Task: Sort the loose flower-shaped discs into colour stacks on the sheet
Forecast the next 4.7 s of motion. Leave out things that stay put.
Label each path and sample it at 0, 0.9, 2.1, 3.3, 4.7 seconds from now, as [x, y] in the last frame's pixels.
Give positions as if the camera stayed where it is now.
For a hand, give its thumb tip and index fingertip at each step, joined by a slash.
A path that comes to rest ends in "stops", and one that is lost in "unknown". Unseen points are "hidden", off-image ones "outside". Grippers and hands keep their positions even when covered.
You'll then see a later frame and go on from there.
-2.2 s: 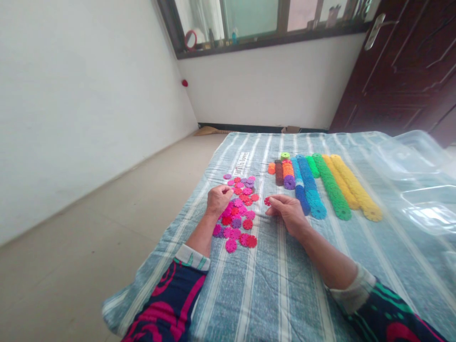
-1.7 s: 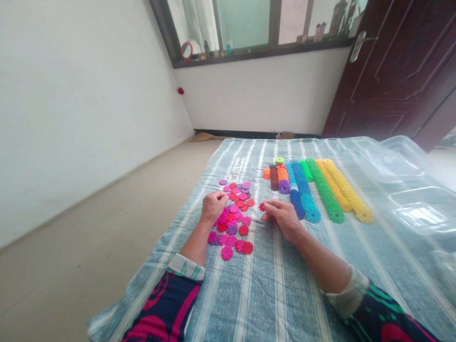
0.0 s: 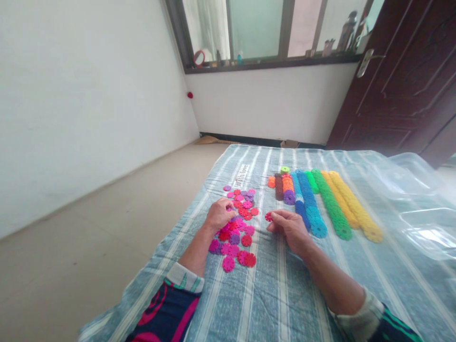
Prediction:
red flower disc: [269, 217] [270, 182] hidden [269, 184] [270, 185]
right hand: [270, 213]/[268, 217] [275, 183]/[273, 186] [268, 185]/[266, 186] [273, 185]/[271, 186] [249, 205]/[255, 207]

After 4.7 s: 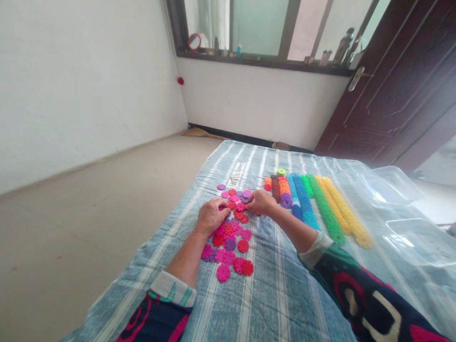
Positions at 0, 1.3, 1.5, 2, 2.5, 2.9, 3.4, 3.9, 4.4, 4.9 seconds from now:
dark red flower disc: hidden [252, 205] [250, 204] [276, 192] [276, 196] hidden hidden hidden hidden hidden
red flower disc: [249, 209] [249, 209] [249, 209] [249, 209] [249, 209] [249, 209] [251, 212] [266, 183] stops
right hand: [244, 207]/[250, 209] [249, 204]/[254, 210] [251, 201]/[254, 207] [276, 187]/[277, 193] [278, 194]/[276, 197] [266, 197]/[265, 201] [251, 212]/[251, 211] [271, 188]/[269, 189] [273, 187]/[269, 188] [250, 205]/[252, 208]

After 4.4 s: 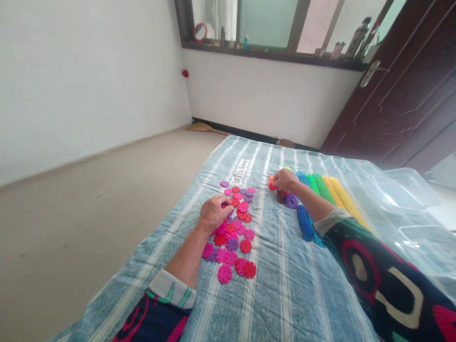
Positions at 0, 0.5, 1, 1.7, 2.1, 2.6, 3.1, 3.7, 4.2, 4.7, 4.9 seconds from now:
red flower disc: [247, 218] [247, 218] [247, 216] [273, 180] [272, 182] [272, 185] [272, 185] [272, 185] [272, 185] hidden hidden
red flower disc: [245, 246] [245, 246] [245, 246] [245, 246] [245, 246] [245, 246] [245, 246] [251, 243] [263, 209] [271, 186] [272, 184]
left hand: [230, 207]/[231, 208] [231, 206]/[231, 208] [231, 206]/[231, 208] [230, 205]/[230, 207] [230, 206]/[230, 207] [229, 205]/[229, 206] [233, 205]/[231, 206] [245, 247]/[242, 247] [245, 230]/[242, 237] [263, 187]/[267, 189] [267, 183]/[269, 186]
right hand: [277, 185]/[273, 186] [254, 203]/[255, 207] [247, 220]/[251, 221] [278, 186]/[277, 186] [276, 186]/[276, 186] [266, 216]/[267, 217] [283, 246]/[280, 250] [283, 247]/[280, 249] [284, 244]/[282, 250] stops

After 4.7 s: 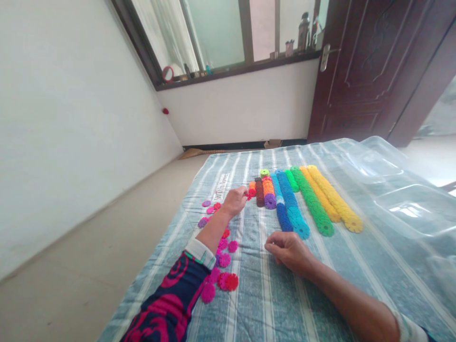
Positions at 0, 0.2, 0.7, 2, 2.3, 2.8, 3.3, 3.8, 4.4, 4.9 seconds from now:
red flower disc: [232, 281] [232, 281] [232, 281] [245, 227] [252, 192] stops
pile of pink, red and purple flower discs: [220, 248] [220, 248] [220, 248] [220, 248] [220, 248] [220, 248] [220, 248] [220, 248] [221, 247] [214, 232]
left hand: [244, 197]/[249, 198] [248, 192]/[252, 194] [247, 194]/[251, 195] [244, 227]/[242, 230] [247, 194]/[250, 196] [243, 198]/[245, 198] [210, 229]/[213, 230] [214, 243]/[215, 244] [216, 245]/[218, 243] [214, 233]/[217, 233]
right hand: [266, 247]/[267, 254] [267, 247]/[267, 254] [266, 246]/[266, 253] [267, 246]/[268, 253] [266, 246]/[267, 253] [267, 245]/[267, 253] [255, 271]/[257, 278] [244, 300]/[237, 290] [220, 321]/[211, 298] [214, 274]/[210, 264]

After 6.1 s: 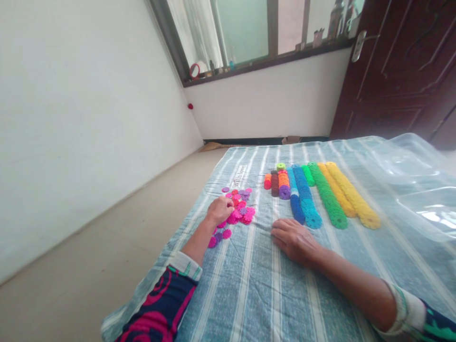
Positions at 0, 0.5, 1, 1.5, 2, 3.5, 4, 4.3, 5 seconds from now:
red flower disc: hidden hidden [234, 210] [243, 198] [266, 183] stops
left hand: [230, 209]/[233, 210] [232, 210]/[235, 210] [230, 213]/[235, 212] [240, 198]/[241, 197] [262, 185]/[264, 185] [248, 196]/[251, 197] [246, 221]/[244, 220] [242, 213]/[242, 214] [248, 216]/[250, 214]

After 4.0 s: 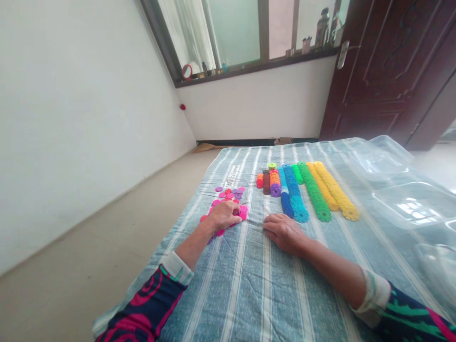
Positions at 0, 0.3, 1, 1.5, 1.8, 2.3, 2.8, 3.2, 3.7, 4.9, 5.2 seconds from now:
red flower disc: hidden hidden hidden [238, 213] [235, 200] [256, 185] stops
left hand: [239, 219]/[237, 219] [236, 211]/[236, 213] [241, 214]/[243, 213] [238, 213]/[233, 214] [234, 205]/[228, 207] [252, 187]/[252, 194] [253, 186]/[254, 189] [237, 191]/[238, 193] [237, 197]/[239, 194] [236, 194]/[231, 195] [235, 192]/[232, 195]

